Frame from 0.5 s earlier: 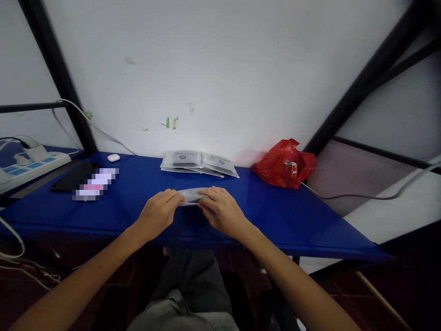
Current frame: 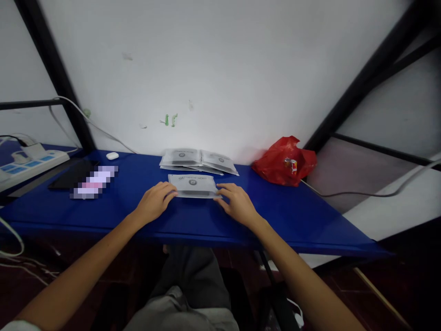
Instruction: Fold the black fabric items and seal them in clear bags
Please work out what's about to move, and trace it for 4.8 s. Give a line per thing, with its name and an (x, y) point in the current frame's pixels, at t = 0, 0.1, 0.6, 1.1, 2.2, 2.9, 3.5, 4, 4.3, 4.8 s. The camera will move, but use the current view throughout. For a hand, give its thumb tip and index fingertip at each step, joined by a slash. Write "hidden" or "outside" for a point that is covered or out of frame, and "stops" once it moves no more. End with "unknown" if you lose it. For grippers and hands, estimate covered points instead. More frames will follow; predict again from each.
frosted clear zip bag with logo: (193, 186) (193, 186) (193, 186) (193, 185) (207, 154) (206, 156) stops
left hand: (174, 192)/(176, 192) (170, 190)/(173, 186) (163, 195)/(166, 191) (171, 186)/(169, 193) (200, 152)/(201, 146) (200, 159)/(196, 150) (189, 185)/(190, 182) stops
right hand: (218, 197)/(216, 195) (221, 196)/(219, 190) (224, 201)/(221, 194) (218, 192)/(217, 198) (217, 159)/(216, 152) (216, 165)/(217, 156) (217, 190)/(216, 184) (218, 190)/(216, 184) (217, 190)/(216, 185) (219, 182)/(217, 177)

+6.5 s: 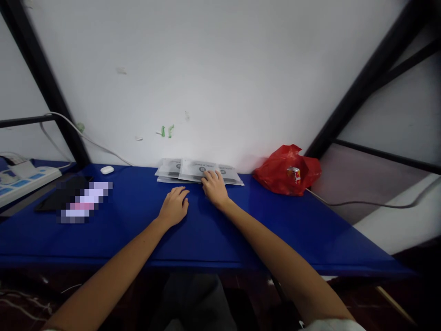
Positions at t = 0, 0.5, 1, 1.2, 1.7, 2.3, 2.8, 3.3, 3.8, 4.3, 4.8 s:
frosted clear zip bag with logo: (201, 171) (200, 206) (195, 208) (194, 207) (184, 208) (181, 208) (193, 206) (197, 221) (200, 215) stops
left hand: (186, 198)/(190, 192) (197, 221)/(201, 217) (183, 213)/(184, 215) (183, 214)/(186, 213) (187, 215)/(192, 215) (210, 220)/(209, 219) (171, 207)/(172, 211) (182, 224)/(183, 221) (189, 203)/(182, 209) (194, 197)/(191, 182) (194, 198)/(194, 182)
right hand: (204, 183)/(201, 182) (209, 217)/(205, 217) (221, 215)/(217, 212) (218, 214)/(215, 214) (215, 216)/(212, 215) (214, 216)/(209, 218) (221, 213)/(215, 213) (227, 207)/(224, 205) (219, 214)/(215, 211) (225, 206)/(221, 203) (220, 206)/(218, 207)

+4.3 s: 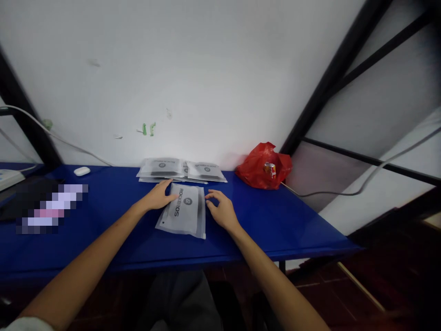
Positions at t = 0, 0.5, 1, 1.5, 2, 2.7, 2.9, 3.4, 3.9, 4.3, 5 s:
frosted clear zip bag with logo: (183, 210) (182, 209) (193, 217) (183, 220) (126, 221) (101, 217) stops
black fabric garment: hidden hidden hidden (203, 201) (202, 204) (192, 203) (192, 203) (192, 203) (194, 204) (195, 207) (181, 215)
left hand: (177, 195)/(175, 181) (178, 196)/(178, 180) (172, 193)/(171, 196) (154, 199)/(155, 202) (146, 194)/(143, 187) (169, 204)/(166, 194) (167, 206)/(166, 197) (167, 209)/(166, 198) (207, 220)/(203, 207) (205, 219)/(204, 218) (170, 214)/(163, 208)
right hand: (208, 202)/(204, 199) (203, 202)/(201, 203) (197, 205)/(192, 202) (206, 202)/(204, 203) (212, 202)/(211, 202) (221, 203)/(224, 193) (222, 205)/(224, 197) (222, 204)/(224, 197) (223, 204)/(224, 197) (223, 204)/(225, 197) (209, 210)/(206, 205)

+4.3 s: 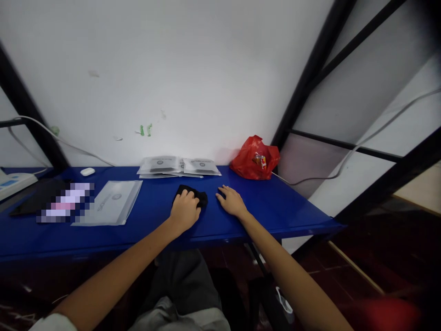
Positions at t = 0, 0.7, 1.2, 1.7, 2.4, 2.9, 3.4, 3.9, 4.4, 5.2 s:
black fabric garment: (192, 198) (180, 205) (185, 202) (186, 201) (190, 186) (186, 207) (186, 203) (185, 200) stops
left hand: (199, 205)/(199, 206) (168, 203)/(163, 199) (150, 192)/(151, 186) (164, 200)/(163, 194) (160, 192)/(161, 191) (168, 214)/(170, 207) (165, 208)/(162, 207) (162, 193)/(160, 197) (171, 204)/(168, 194) (165, 199)/(169, 197)
right hand: (217, 194)/(219, 188) (202, 197)/(200, 194) (216, 198)/(212, 193) (208, 199)/(211, 194) (217, 195)/(219, 196) (204, 211)/(199, 197) (204, 201)/(200, 193) (207, 199)/(213, 194) (201, 200)/(204, 189) (197, 198)/(194, 195)

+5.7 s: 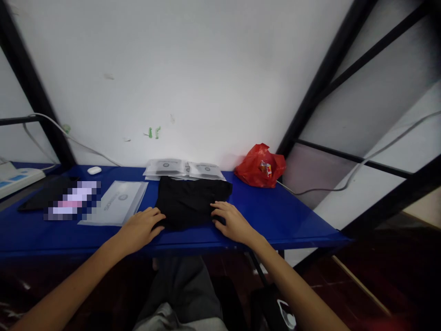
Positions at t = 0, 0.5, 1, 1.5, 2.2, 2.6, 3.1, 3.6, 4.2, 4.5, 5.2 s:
black fabric garment: (189, 202) (189, 206) (190, 205) (190, 204) (189, 202) (190, 207) (189, 203) (193, 204) (191, 208) (174, 204) (192, 204)
left hand: (162, 225)/(166, 219) (157, 225)/(159, 228) (160, 206)/(162, 200) (169, 219)/(171, 211) (157, 216)/(164, 214) (157, 213)/(160, 216) (175, 203)/(173, 192) (165, 208)/(167, 204) (160, 211)/(157, 209) (145, 188)/(140, 191) (181, 202)/(182, 196)
right hand: (215, 220)/(210, 217) (216, 223)/(213, 224) (212, 207)/(210, 202) (208, 223)/(208, 210) (216, 216)/(210, 211) (215, 215)/(213, 215) (196, 207)/(196, 194) (219, 199)/(220, 190) (223, 196)/(223, 197) (224, 194)/(223, 196) (221, 198)/(219, 196)

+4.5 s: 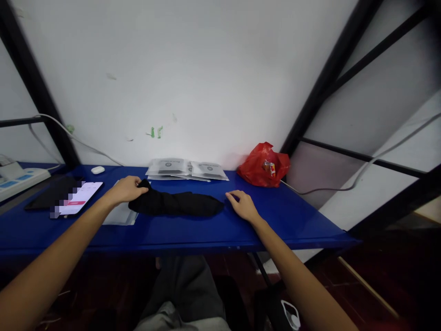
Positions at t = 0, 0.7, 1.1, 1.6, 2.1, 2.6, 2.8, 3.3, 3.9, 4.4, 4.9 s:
black fabric garment: (176, 203) (194, 203) (186, 200) (184, 200) (184, 200) (181, 201) (186, 203) (193, 201) (188, 206) (189, 204) (186, 200)
left hand: (148, 188)/(143, 190) (184, 201)/(184, 196) (169, 193)/(169, 188) (169, 196)/(160, 205) (173, 200)/(167, 194) (162, 190)/(164, 183) (175, 193)/(180, 187) (192, 204)/(196, 199) (161, 204)/(165, 199) (160, 205)/(163, 201) (154, 204)/(159, 199)
right hand: (227, 193)/(225, 195) (223, 197)/(222, 196) (194, 200)/(184, 193) (191, 205)/(178, 197) (193, 206)/(182, 203) (218, 203)/(215, 198) (217, 203)/(213, 199) (216, 200)/(211, 196) (188, 204)/(180, 199) (185, 200)/(182, 190) (183, 202)/(183, 192)

